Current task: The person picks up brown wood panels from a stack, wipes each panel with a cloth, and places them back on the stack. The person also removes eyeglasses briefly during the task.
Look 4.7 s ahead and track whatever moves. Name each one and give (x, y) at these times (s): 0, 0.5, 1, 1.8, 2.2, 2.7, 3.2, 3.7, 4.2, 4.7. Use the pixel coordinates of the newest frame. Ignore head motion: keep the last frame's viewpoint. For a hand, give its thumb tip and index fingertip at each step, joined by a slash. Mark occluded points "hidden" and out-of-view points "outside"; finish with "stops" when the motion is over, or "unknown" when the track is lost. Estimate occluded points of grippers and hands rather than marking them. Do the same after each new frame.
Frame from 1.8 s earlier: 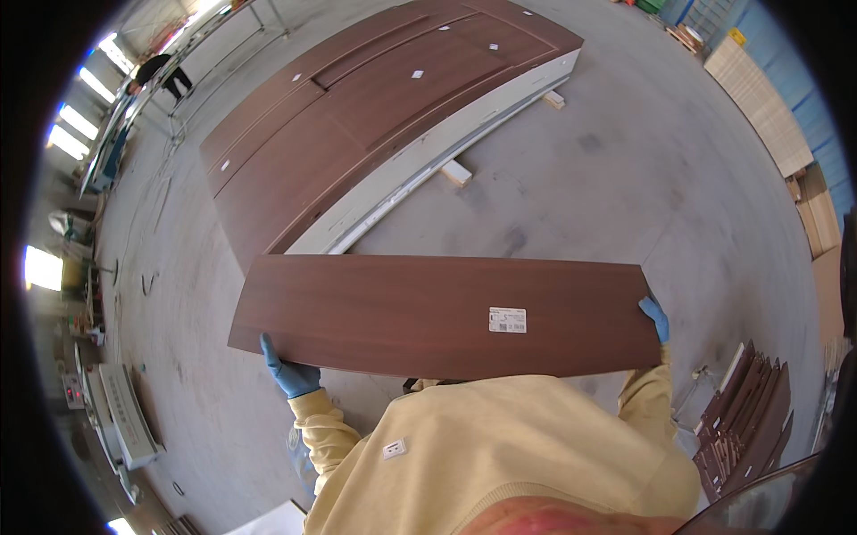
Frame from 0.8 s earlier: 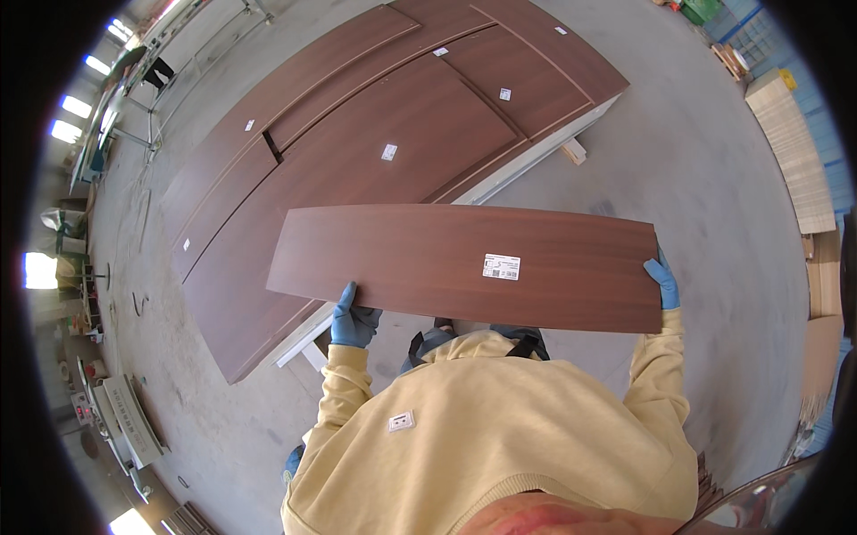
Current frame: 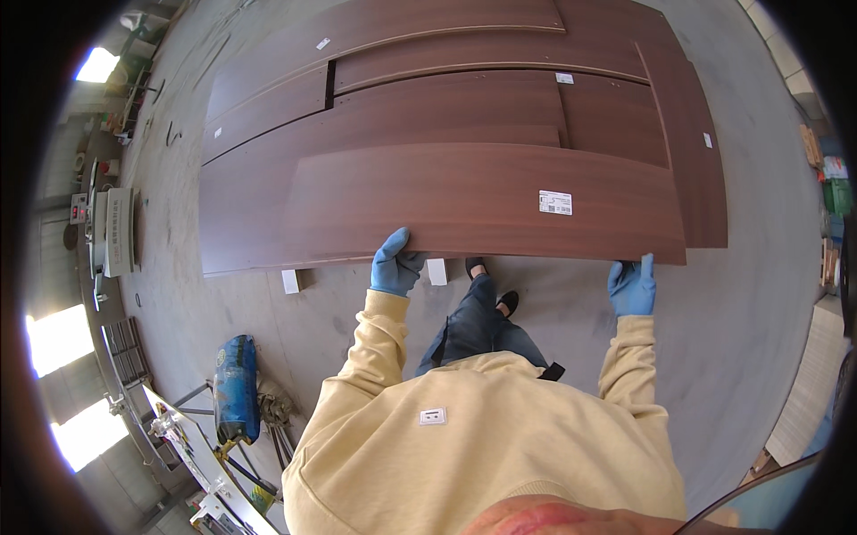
long narrow brown wood panel with label: (493, 198) (478, 102) (468, 59) (456, 67) (444, 63) (438, 59) stops
left hand: (398, 236)/(403, 232) (413, 128)/(413, 127) (412, 80)/(410, 80) (436, 123)/(414, 113) stops
right hand: (646, 255)/(638, 243) (597, 144)/(600, 140) (563, 78)/(565, 75) (546, 82)/(545, 82) (527, 74)/(531, 82) (484, 77)/(481, 57) (470, 83)/(469, 58) (468, 91)/(462, 61) (462, 87)/(462, 64) (451, 54)/(455, 39)

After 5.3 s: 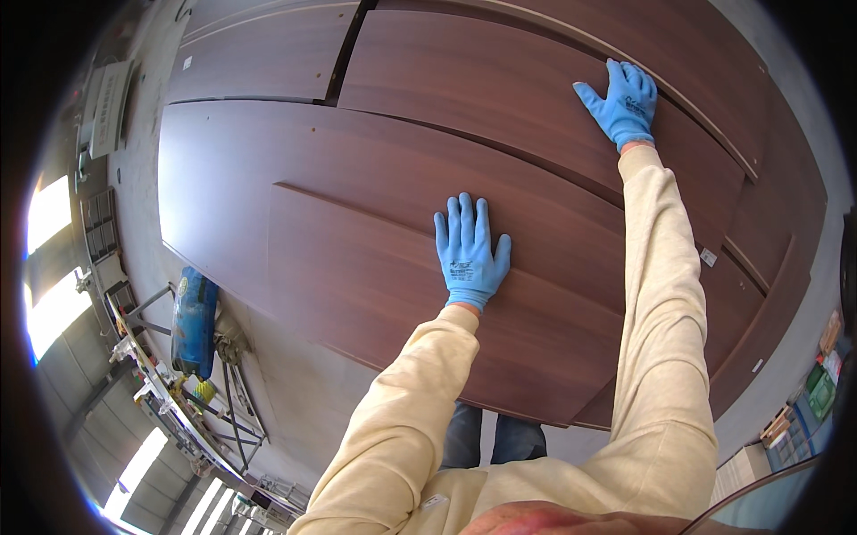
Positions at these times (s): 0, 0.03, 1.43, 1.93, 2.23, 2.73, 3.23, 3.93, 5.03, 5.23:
long narrow brown wood panel with label: (552, 94) (551, 93) (534, 100) (548, 111) (559, 128) (568, 129) stops
right hand: (581, 83)/(612, 60) (580, 83)/(611, 58) (552, 81)/(590, 56) (556, 81)/(593, 61) (551, 78)/(586, 63) (563, 232)/(600, 207) (562, 402)/(592, 398) (533, 426)/(537, 419) (432, 451)/(439, 435) (455, 450)/(463, 437)

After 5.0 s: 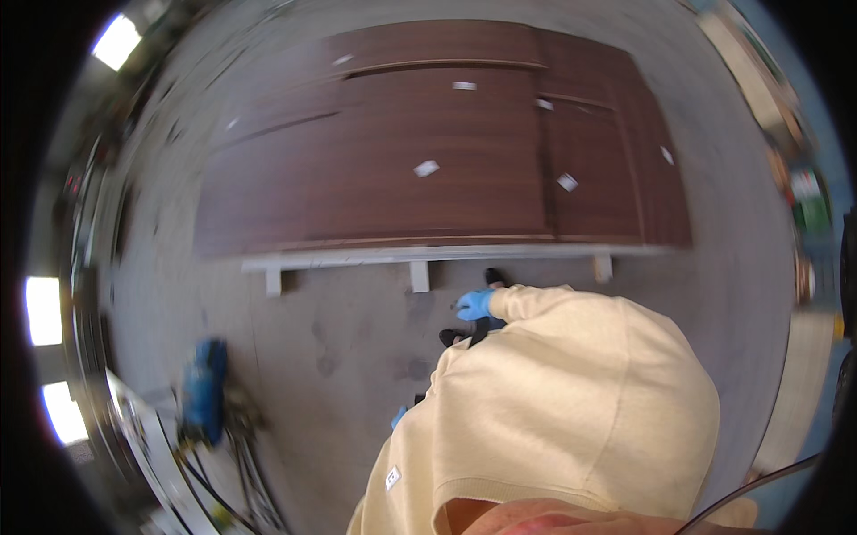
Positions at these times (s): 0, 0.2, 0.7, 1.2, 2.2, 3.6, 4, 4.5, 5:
left hand: (401, 390)/(406, 393) (392, 381)/(397, 384) (415, 337)/(418, 338) (406, 424)/(413, 423) (361, 511)/(369, 503) (343, 492)/(339, 483) (367, 526)/(365, 520) outside outside
right hand: (462, 313)/(464, 307) (481, 298)/(485, 296) (510, 291)/(520, 287) (450, 292)/(460, 282) (273, 439)/(273, 433) outside outside outside outside

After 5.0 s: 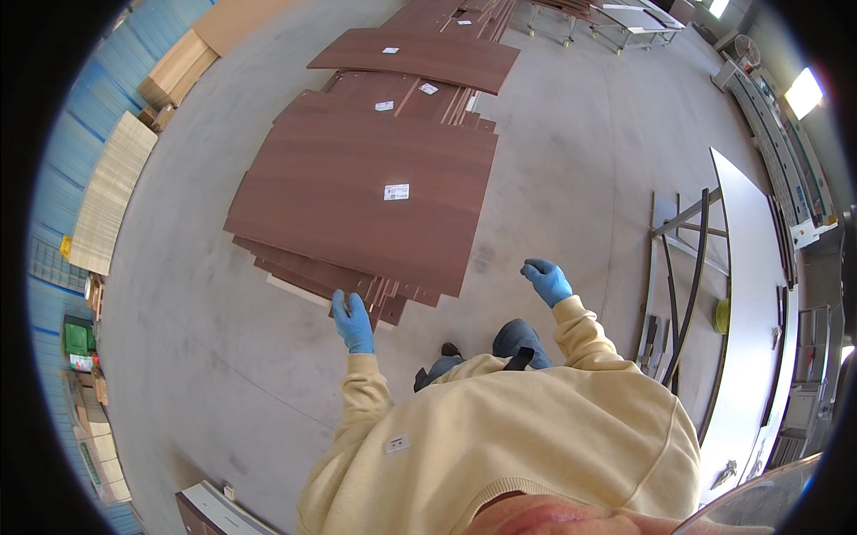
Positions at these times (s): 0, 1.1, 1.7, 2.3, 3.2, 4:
wide brown wood panel with label: (368, 194) (369, 183) (354, 187) (356, 196) (367, 186) (375, 150)
left hand: (354, 295)/(340, 291) (342, 276)/(348, 281) (335, 262)/(345, 273) (328, 271)/(344, 283) (327, 259)/(339, 268) (319, 204)/(326, 211)
right hand: (526, 268)/(525, 264) (460, 138)/(460, 139) (439, 134)/(453, 141) (435, 139)/(444, 145) (448, 123)/(466, 133) (467, 93)/(486, 104)

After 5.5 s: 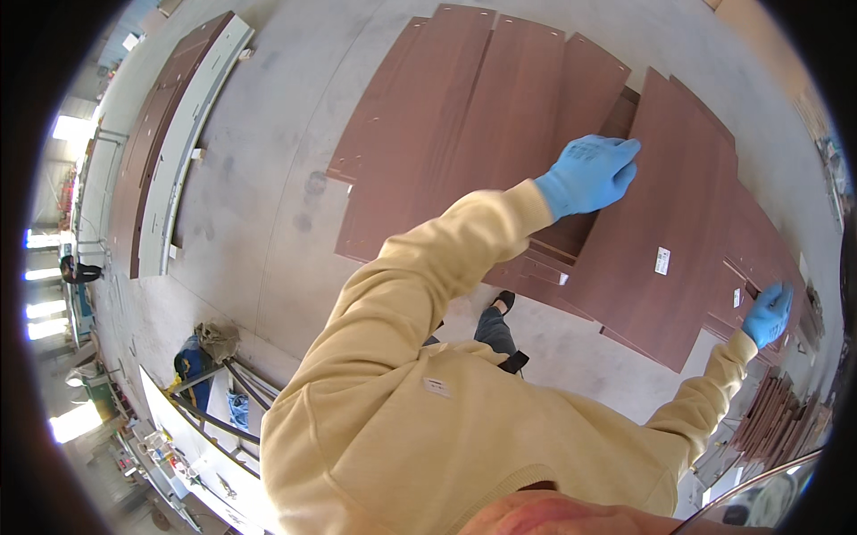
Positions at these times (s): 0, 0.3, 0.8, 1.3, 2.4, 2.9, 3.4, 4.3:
brown-framed eyeglasses: hidden hidden hidden hidden (142, 19) (146, 30) (142, 48) (104, 158)
left hand: (621, 165)/(623, 150) (294, 212)/(307, 186) (70, 283)/(72, 234) (61, 187)/(62, 164) (136, 33)/(139, 30) (156, 44)/(160, 42) (145, 72)/(148, 70) (125, 173)/(127, 171)
right hand: (772, 281)/(778, 280) (538, 207)/(544, 193) (320, 208)/(322, 206) (248, 123)/(250, 121) (271, 58)/(277, 59) (252, 57)/(259, 59) (226, 49)/(234, 48) (122, 168)/(126, 171)

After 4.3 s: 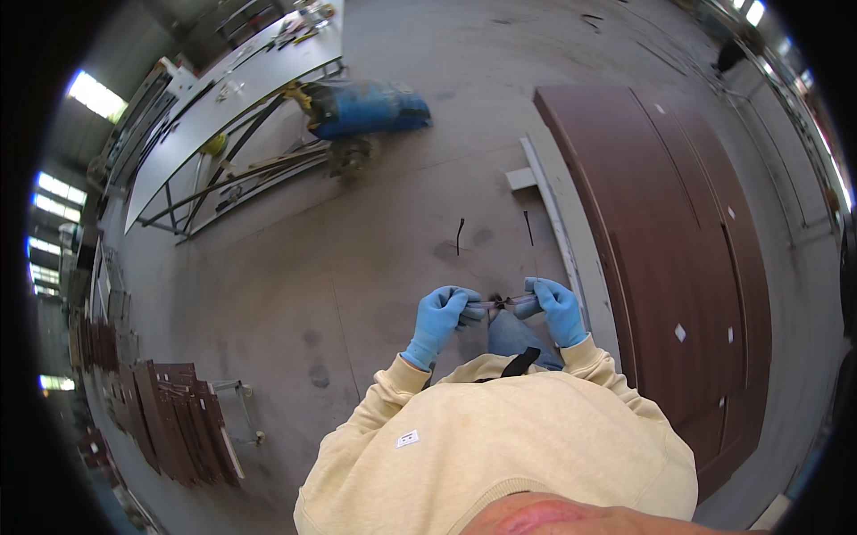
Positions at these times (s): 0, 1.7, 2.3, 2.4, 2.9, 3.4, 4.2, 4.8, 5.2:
brown-framed eyeglasses: (498, 302) (274, 61) (230, 68) (230, 68) hidden hidden hidden hidden hidden
left hand: (461, 290)/(474, 294) (222, 176)/(228, 179) (206, 222)/(210, 222) (197, 232)/(202, 232) (162, 300)/(166, 300) (144, 352)/(147, 352) (146, 390)/(150, 393) (141, 400)/(144, 407) (144, 405)/(149, 402)
right hand: (537, 282)/(524, 281) (290, 56)/(289, 62) (227, 109)/(228, 112) (210, 137)/(213, 139) (165, 240)/(168, 243) (139, 338)/(142, 339) (145, 378)/(149, 373) (142, 381)/(141, 374) (137, 379)/(138, 372)

